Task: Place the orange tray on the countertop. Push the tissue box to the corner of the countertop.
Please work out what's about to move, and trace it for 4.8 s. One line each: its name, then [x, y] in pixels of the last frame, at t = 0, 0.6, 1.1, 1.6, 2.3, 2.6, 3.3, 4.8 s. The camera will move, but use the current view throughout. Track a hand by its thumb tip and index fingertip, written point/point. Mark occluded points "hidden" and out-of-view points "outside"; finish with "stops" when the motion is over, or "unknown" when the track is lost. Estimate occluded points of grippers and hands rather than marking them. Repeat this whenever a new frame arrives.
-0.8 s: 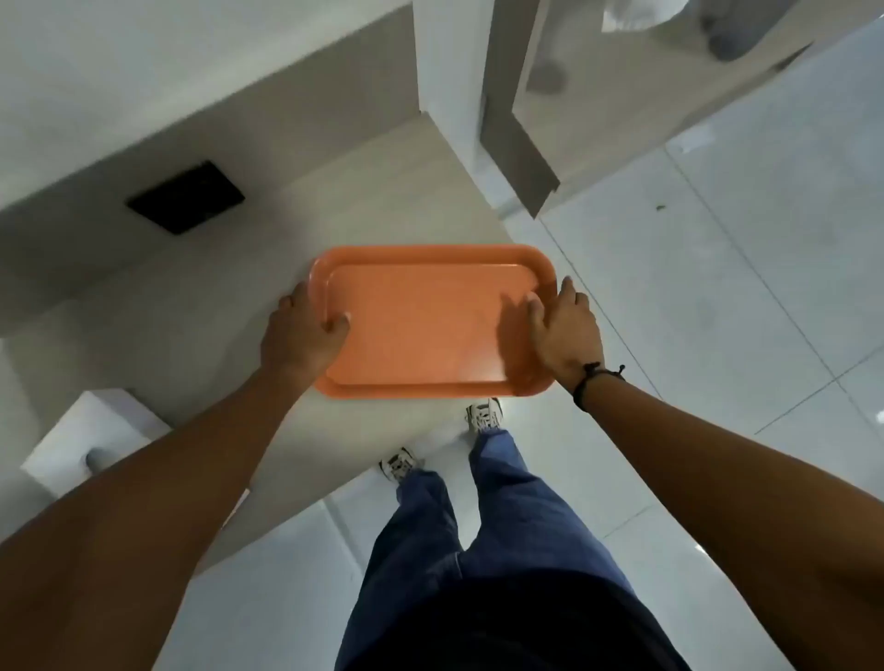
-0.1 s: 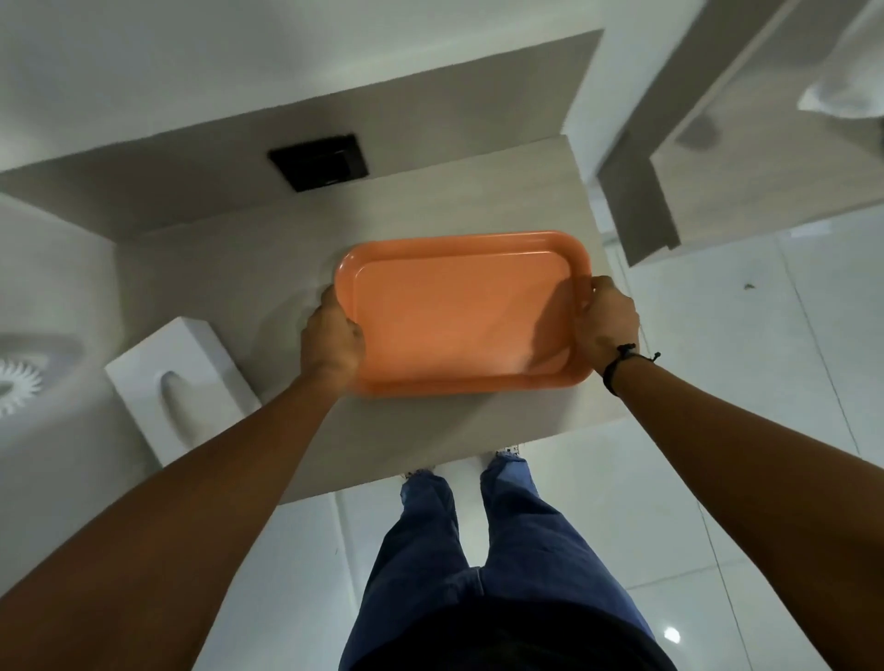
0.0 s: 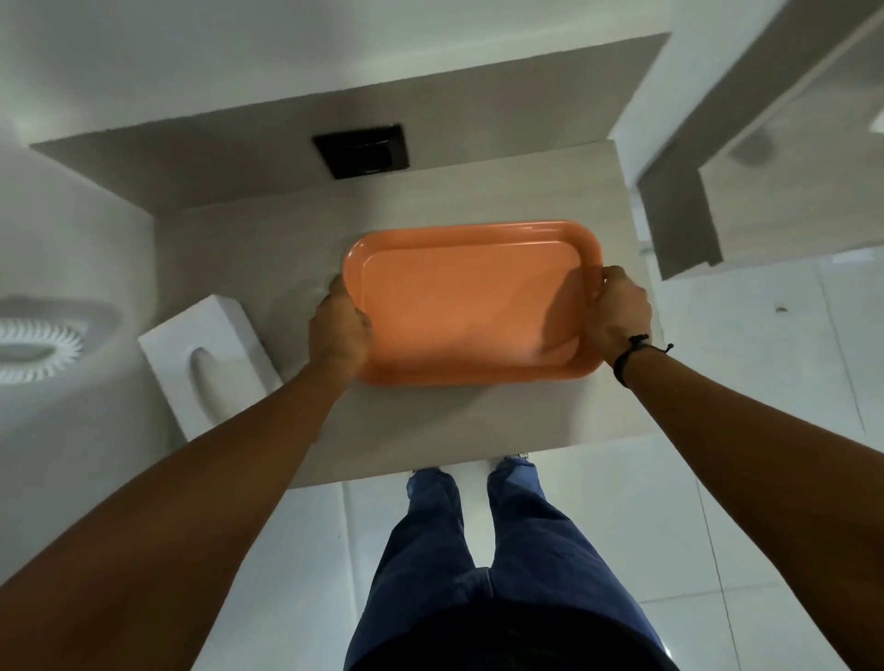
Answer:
orange tray: [474, 303] [434, 279] [429, 277] [431, 258] [426, 237] stops
white tissue box: [211, 376] [211, 376] [211, 376] [211, 376] [211, 376] [211, 376] [194, 392] [153, 281]
left hand: [352, 312]/[336, 279] [317, 293]/[301, 264] [403, 401]/[360, 353] [412, 389]/[357, 335] [412, 367]/[353, 309] [312, 369]/[223, 353] [279, 411]/[185, 419] [238, 355]/[179, 337]
right hand: [602, 284]/[600, 286] [556, 246]/[555, 245] [497, 383]/[515, 331] [500, 364]/[515, 314] [479, 347]/[497, 286] [360, 400]/[348, 336] [343, 427]/[321, 366] [274, 322]/[265, 292]

